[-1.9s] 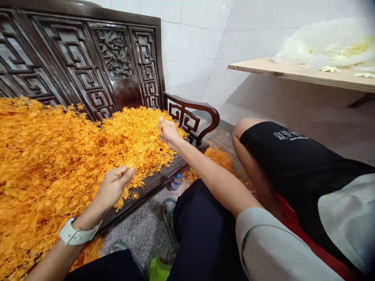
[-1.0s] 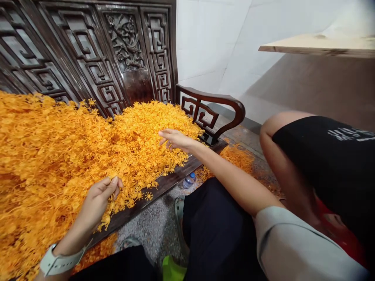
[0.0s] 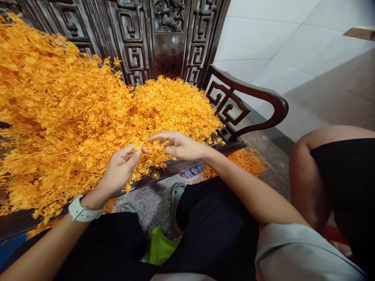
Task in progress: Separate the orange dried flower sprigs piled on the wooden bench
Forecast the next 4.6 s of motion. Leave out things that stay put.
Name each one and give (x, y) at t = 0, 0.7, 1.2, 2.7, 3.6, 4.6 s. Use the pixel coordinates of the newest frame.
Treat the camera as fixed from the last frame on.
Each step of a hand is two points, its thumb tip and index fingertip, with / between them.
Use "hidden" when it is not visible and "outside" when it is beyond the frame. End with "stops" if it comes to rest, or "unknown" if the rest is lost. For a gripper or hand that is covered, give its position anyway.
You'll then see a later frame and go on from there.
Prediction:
orange dried flower sprig: (141, 150) (166, 183) (163, 181) (134, 149) (138, 169) (130, 155)
left hand: (145, 149)/(145, 156) (164, 183)/(158, 194) (169, 185)/(166, 190) (134, 135)/(128, 138) (145, 146)/(138, 147) (131, 130)/(132, 138)
right hand: (165, 149)/(149, 143) (198, 103)/(195, 110) (205, 91)/(192, 98) (176, 117)/(170, 122) (143, 178)/(150, 185) (178, 157)/(179, 154)

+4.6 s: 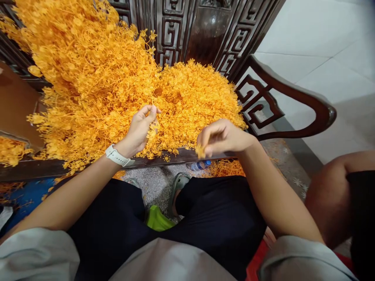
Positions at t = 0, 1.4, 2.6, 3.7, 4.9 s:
orange dried flower sprig: (154, 131) (150, 120) (168, 129) hidden outside
left hand: (159, 106)/(158, 116) (152, 100)/(150, 108) (160, 110)/(156, 113) (146, 102)/(138, 101) (168, 120)/(165, 126)
right hand: (204, 139)/(203, 138) (215, 93)/(210, 99) (171, 133)/(178, 140) (202, 88)/(176, 101) (212, 128)/(201, 134)

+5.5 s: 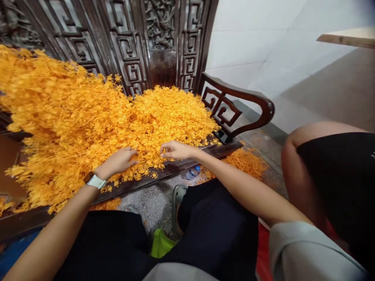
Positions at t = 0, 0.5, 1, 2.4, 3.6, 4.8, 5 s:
branched orange dried flower sprig: hidden hidden hidden hidden hidden (248, 39) outside
left hand: (139, 161)/(138, 157) (127, 162)/(126, 161) (134, 154)/(129, 153) (128, 151)/(119, 137) (127, 160)/(120, 141) stops
right hand: (160, 159)/(160, 158) (152, 169)/(152, 166) (155, 167)/(156, 167) (149, 134)/(149, 134) (193, 110)/(194, 111) outside outside

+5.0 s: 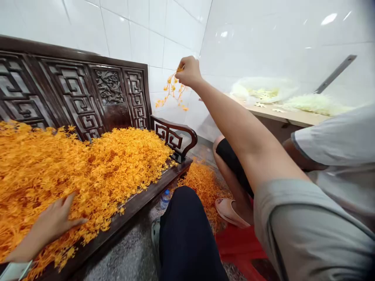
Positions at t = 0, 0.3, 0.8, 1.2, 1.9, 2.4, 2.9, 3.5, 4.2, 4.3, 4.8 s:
branched orange dried flower sprig: (172, 91) (155, 102) (100, 148) (114, 174) (118, 197) (116, 212) (125, 203) (106, 241) (119, 222) (117, 222) (106, 233)
left hand: (86, 209)/(76, 190) (79, 199)/(72, 190) (98, 169)/(94, 162) (111, 171)/(111, 176) (119, 184)/(115, 195) (111, 187)/(107, 196) (116, 186)/(114, 194) (116, 198)/(110, 207) (119, 197)/(117, 206) (121, 198)/(117, 208) (115, 193)/(113, 204)
right hand: (175, 76)/(175, 71) (162, 83)/(167, 77) (106, 144)/(113, 137) (103, 149)/(111, 159) (107, 163)/(121, 165) (127, 169)/(137, 172) (131, 145)/(128, 156) (136, 148)/(143, 153) (119, 174)/(124, 178) (111, 195)/(123, 193) (105, 185)/(123, 184)

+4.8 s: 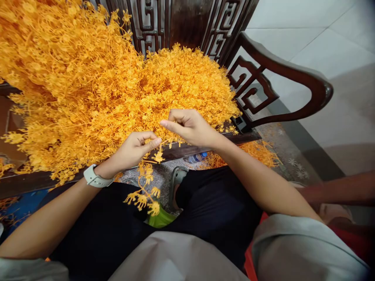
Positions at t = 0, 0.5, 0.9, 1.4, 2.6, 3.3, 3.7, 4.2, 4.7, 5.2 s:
branched orange dried flower sprig: (148, 176) (143, 162) (161, 156) (155, 158) (172, 161) (170, 150) (175, 152) (176, 148) (148, 142) (149, 142)
left hand: (164, 138)/(158, 148) (146, 125)/(142, 134) (173, 138)/(167, 146) (170, 135)/(156, 149) (175, 145)/(166, 158) (169, 131)/(170, 138) (167, 135)/(171, 130) (158, 125)/(167, 117) (145, 122)/(139, 123) (155, 123)/(152, 125)
right hand: (157, 124)/(176, 131) (185, 111)/(201, 115) (159, 113)/(176, 125) (156, 99)/(176, 116) (192, 111)/(190, 121) (177, 135)/(184, 140) (186, 133)/(177, 142) (167, 140)/(162, 137) (190, 270)/(209, 271) (172, 127)/(168, 117)

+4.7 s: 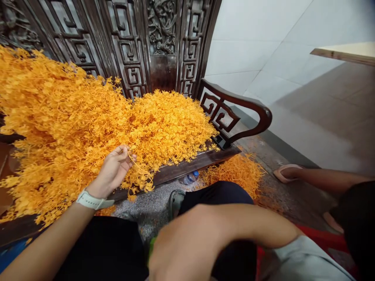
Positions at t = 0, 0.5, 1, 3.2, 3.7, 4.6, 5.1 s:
branched orange dried flower sprig: (137, 170) (137, 171) (137, 171) (90, 159) (86, 153) (64, 117) hidden
left hand: (134, 154)/(129, 155) (140, 155)/(139, 156) (145, 161)/(140, 164) (91, 163)/(98, 155) (87, 146)/(85, 147) (61, 101)/(72, 114) (137, 138)/(133, 140)
right hand: outside (153, 156)/(151, 149) (148, 177)/(145, 184) (136, 237)/(137, 233) (142, 132)/(148, 144) (130, 126)/(136, 127) (150, 117)/(155, 121)

